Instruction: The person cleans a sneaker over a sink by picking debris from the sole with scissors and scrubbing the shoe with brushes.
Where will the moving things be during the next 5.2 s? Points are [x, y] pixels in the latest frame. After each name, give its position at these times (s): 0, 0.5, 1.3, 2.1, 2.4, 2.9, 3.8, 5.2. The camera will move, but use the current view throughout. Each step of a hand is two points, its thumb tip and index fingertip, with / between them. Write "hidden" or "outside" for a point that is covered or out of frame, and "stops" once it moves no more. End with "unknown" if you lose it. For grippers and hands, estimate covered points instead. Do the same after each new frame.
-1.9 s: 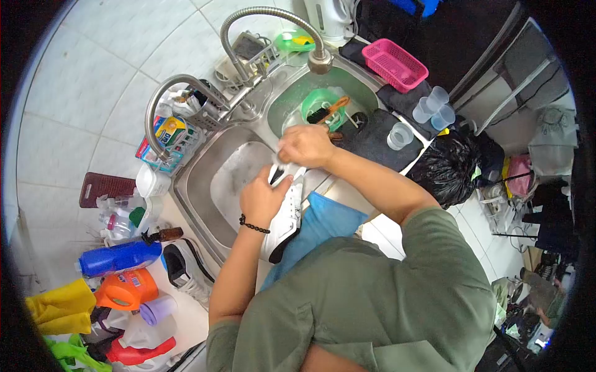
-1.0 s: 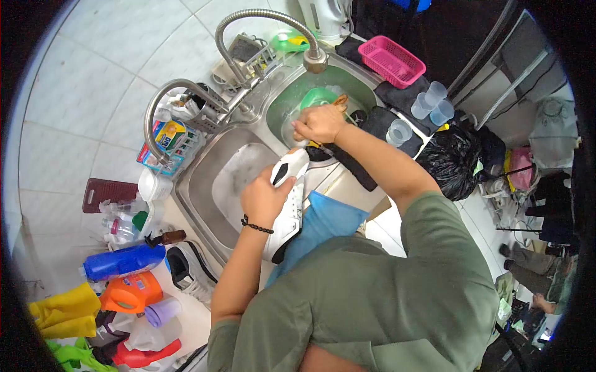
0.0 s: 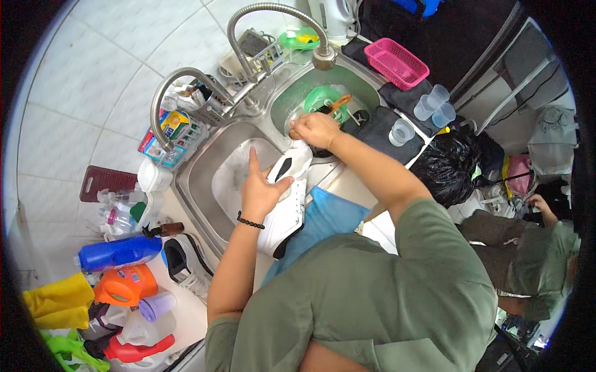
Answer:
white sneaker with black trim: [290, 197] [287, 200] [279, 187] [263, 196] [288, 190] [292, 192] [291, 194] [282, 197]
wooden brush with white bristles: [296, 135] [296, 140] [300, 105] [282, 138] [302, 115] [313, 133] [310, 131] [317, 127]
left hand: [290, 180]/[249, 151] [288, 179]/[251, 150] [281, 175]/[262, 156] [253, 193]/[233, 175] [294, 170]/[277, 152] [301, 167]/[278, 159] [298, 165]/[264, 142] [284, 173]/[283, 144]
right hand: [290, 126]/[295, 138] [294, 131]/[296, 140] [306, 85]/[297, 101] [278, 124]/[283, 131] [298, 98]/[304, 109] [309, 117]/[316, 125] [305, 122]/[313, 130] [318, 111]/[320, 121]

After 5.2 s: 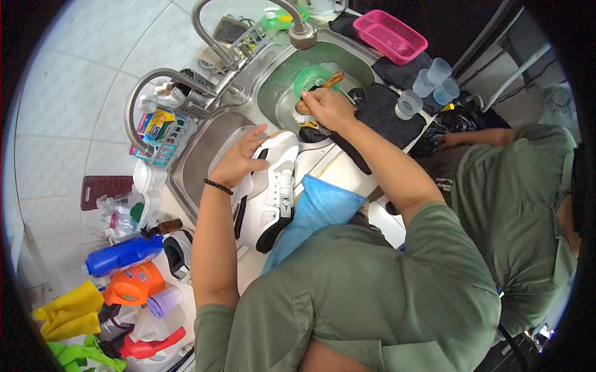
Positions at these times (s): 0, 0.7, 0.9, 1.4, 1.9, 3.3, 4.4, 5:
white sneaker with black trim: [271, 190] [273, 200] [274, 194] [275, 195] [275, 198] [241, 161] [263, 163] [265, 164]
wooden brush with white bristles: [304, 111] [259, 150] [279, 124] [292, 128] [279, 142] [248, 63] [240, 135] [228, 162]
left hand: [270, 164]/[269, 133] [278, 168]/[270, 160] [280, 168]/[270, 159] [281, 168]/[270, 159] [280, 168]/[272, 159] [232, 171]/[192, 147] [256, 188]/[231, 170] [260, 184]/[238, 164]
right hand: [303, 94]/[308, 105] [251, 141]/[261, 141] [271, 119]/[278, 123] [288, 119]/[299, 123] [271, 130]/[280, 135] [237, 34]/[247, 57] [231, 133]/[248, 128] [219, 165]/[236, 149]

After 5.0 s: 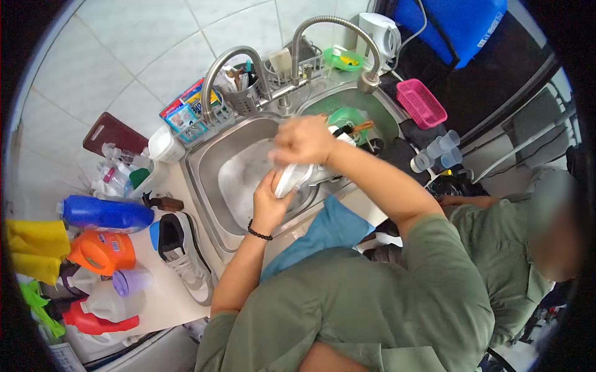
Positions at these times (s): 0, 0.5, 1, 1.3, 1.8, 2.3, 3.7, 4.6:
white sneaker with black trim: [305, 173] [306, 175] [330, 147] [308, 174] [310, 172] [311, 171] [317, 169] [324, 169]
wooden brush with white bristles: [281, 158] [281, 168] [281, 174] [278, 167] [282, 158] [286, 155] [315, 134] [335, 126]
left hand: [295, 189]/[281, 165] [295, 185]/[282, 167] [296, 188]/[283, 169] [296, 187]/[282, 167] [294, 189]/[283, 170] [296, 187]/[281, 165] [291, 202]/[284, 174] [294, 204]/[291, 176]
right hand: [275, 157]/[291, 149] [272, 167]/[287, 156] [266, 174]/[280, 167] [271, 165]/[286, 160] [276, 155]/[290, 153] [278, 153]/[294, 155] [307, 127]/[318, 130] [330, 114]/[335, 121]

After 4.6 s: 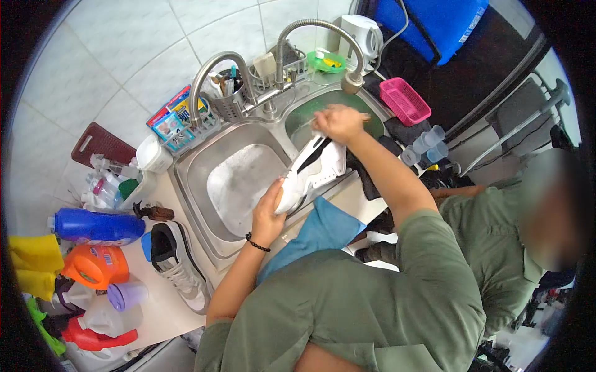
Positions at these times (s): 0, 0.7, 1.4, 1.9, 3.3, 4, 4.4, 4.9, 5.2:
white sneaker with black trim: [312, 170] [309, 165] [306, 168] [306, 169] [309, 145] [304, 141] stops
wooden brush with white bristles: [321, 127] [340, 122] [305, 134] [306, 135] [317, 68] [309, 108] [306, 104] [297, 101] [298, 99]
left hand: [284, 207]/[280, 179] [280, 206]/[271, 181] [293, 204]/[277, 171] [287, 202]/[278, 171] [319, 123]/[303, 96] [300, 114]/[287, 105] [289, 117]/[275, 106] [290, 117]/[276, 105] [295, 117]/[281, 103]
right hand: [315, 116]/[321, 123] [334, 102]/[338, 113] [297, 125]/[309, 135] [294, 131]/[305, 135] [327, 38]/[314, 70] [318, 88]/[309, 103] [313, 90]/[305, 106] [307, 89]/[297, 101] [310, 85]/[296, 97]

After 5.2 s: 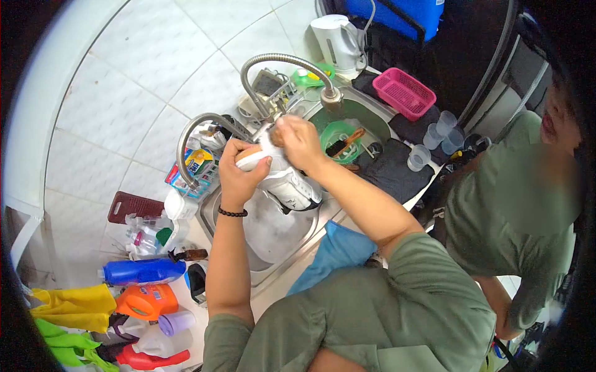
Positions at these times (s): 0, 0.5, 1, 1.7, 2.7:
white sneaker with black trim: [283, 180] [293, 180] [290, 186] [284, 188] [295, 188]
wooden brush with white bristles: [274, 139] [289, 102] [285, 123] [275, 101] [259, 142]
left hand: [270, 161]/[254, 151] [294, 149]/[265, 140] [283, 152]/[264, 142] [273, 161]/[279, 130] [262, 127]/[278, 124]
right hand: [277, 123]/[274, 135] [282, 79]/[294, 102] [271, 111]/[287, 120] [256, 81]/[279, 103] [245, 151]/[257, 134]

